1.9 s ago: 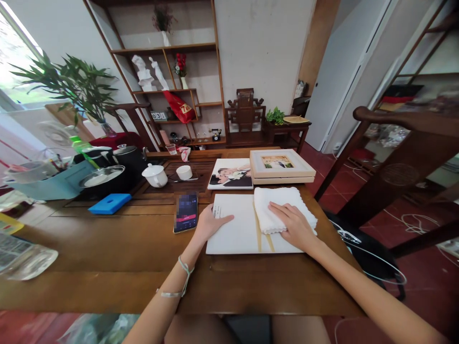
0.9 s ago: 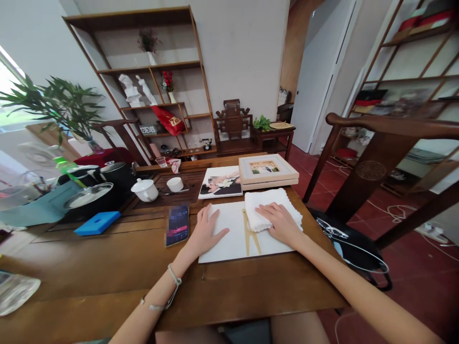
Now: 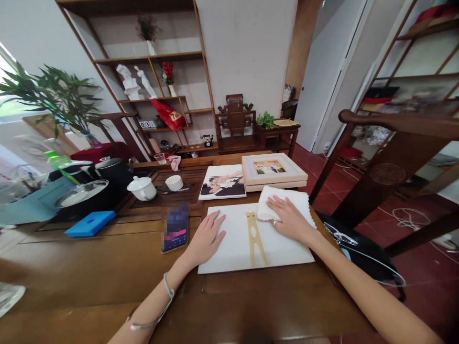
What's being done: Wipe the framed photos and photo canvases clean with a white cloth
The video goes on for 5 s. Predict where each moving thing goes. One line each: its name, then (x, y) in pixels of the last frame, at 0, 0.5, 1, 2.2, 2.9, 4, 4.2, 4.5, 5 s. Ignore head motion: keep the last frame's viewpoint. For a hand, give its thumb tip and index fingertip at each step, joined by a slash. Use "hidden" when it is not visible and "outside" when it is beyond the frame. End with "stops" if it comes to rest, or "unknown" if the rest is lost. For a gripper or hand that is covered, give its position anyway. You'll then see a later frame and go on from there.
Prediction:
white cloth: (283, 206) (280, 210) (282, 229) (277, 231) (281, 238) (269, 245) (272, 244) (269, 216) (256, 223)
right hand: (276, 222)/(265, 204) (273, 226)/(261, 211) (267, 231)/(264, 223) (273, 238)/(256, 228) (282, 246)/(263, 232) (273, 267)/(249, 243) (281, 257)/(254, 242) (267, 238)/(251, 217) (264, 246)/(241, 228)

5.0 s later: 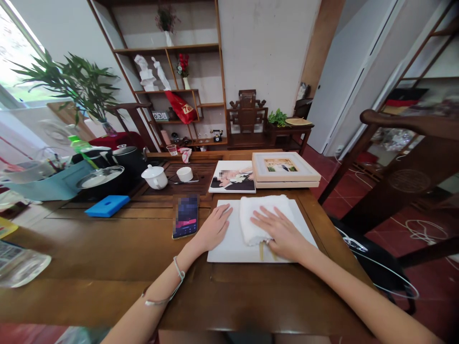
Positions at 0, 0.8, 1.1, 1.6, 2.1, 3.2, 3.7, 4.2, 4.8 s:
white cloth: (265, 219) (249, 234) (242, 256) (248, 230) (248, 203) (253, 237) (278, 234) (284, 214) (281, 209)
right hand: (272, 242)/(249, 223) (241, 255)/(235, 230) (231, 276)/(225, 251) (247, 246)/(237, 234) (243, 216)/(234, 206) (268, 255)/(243, 243) (270, 252)/(259, 233) (278, 229)/(269, 220) (279, 226)/(268, 208)

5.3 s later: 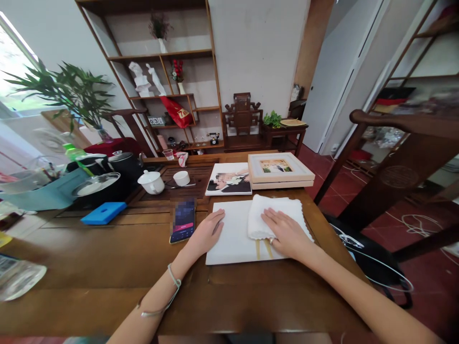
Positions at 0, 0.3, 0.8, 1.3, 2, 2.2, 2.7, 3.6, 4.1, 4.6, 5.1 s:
white cloth: (277, 218) (276, 229) (279, 211) (278, 213) (290, 243) (287, 220) (298, 261) (308, 228) (289, 230) (288, 228) (278, 217)
right hand: (277, 235)/(263, 216) (268, 245)/(261, 224) (278, 226)/(265, 206) (278, 230)/(266, 211) (281, 238)/(283, 238) (275, 222)/(273, 212) (281, 260)/(278, 254) (291, 223)/(291, 223) (274, 230)/(272, 225) (284, 232)/(270, 222) (279, 231)/(261, 215)

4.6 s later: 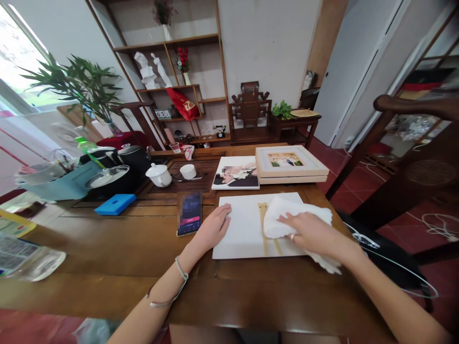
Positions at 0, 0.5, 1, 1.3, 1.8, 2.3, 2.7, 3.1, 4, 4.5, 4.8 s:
white cloth: (298, 226) (287, 214) (282, 206) (281, 204) (258, 228) (270, 219) (262, 232) (248, 261) (250, 224) (259, 235) (255, 211)
right hand: (293, 230)/(278, 219) (288, 228)/(268, 211) (281, 222)/(264, 205) (287, 219)/(270, 204) (275, 247)/(248, 231) (272, 242)/(255, 224) (263, 257)/(250, 240) (234, 286)/(228, 262) (250, 238)/(239, 230) (256, 254)/(246, 252) (267, 226)/(246, 218)

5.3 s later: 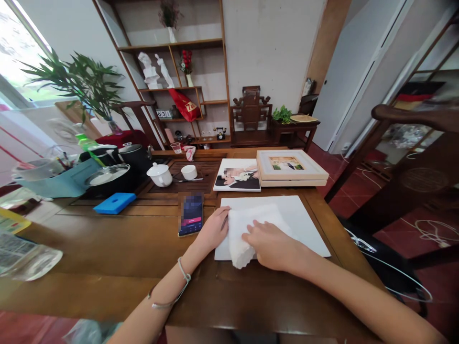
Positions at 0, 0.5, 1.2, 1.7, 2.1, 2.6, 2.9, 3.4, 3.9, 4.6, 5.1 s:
white cloth: (257, 232) (253, 210) (262, 207) (262, 209) (276, 210) (276, 206) (293, 218) (283, 220) (282, 217) (272, 226) (273, 212)
right hand: (260, 242)/(250, 243) (253, 224)/(239, 213) (270, 215)/(258, 215) (269, 217)/(257, 218) (278, 218)/(269, 219) (277, 214)/(265, 213) (289, 223)/(278, 219) (279, 241)/(263, 224) (282, 237)/(262, 218) (271, 250)/(254, 227) (279, 231)/(265, 212)

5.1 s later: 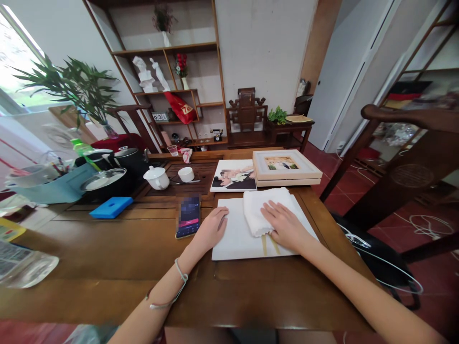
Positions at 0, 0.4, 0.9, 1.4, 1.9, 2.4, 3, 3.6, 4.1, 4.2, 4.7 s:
white cloth: (269, 211) (273, 236) (277, 237) (281, 216) (267, 213) (279, 233) (283, 227) (281, 219) (279, 210) (280, 207) (278, 219)
right hand: (275, 229)/(261, 211) (269, 250)/(264, 244) (269, 256)/(269, 247) (272, 230)/(261, 212) (276, 230)/(253, 217) (276, 247)/(272, 242) (279, 239)/(275, 238) (279, 234)/(268, 230) (275, 224)/(265, 217) (277, 220)/(266, 210) (280, 232)/(263, 222)

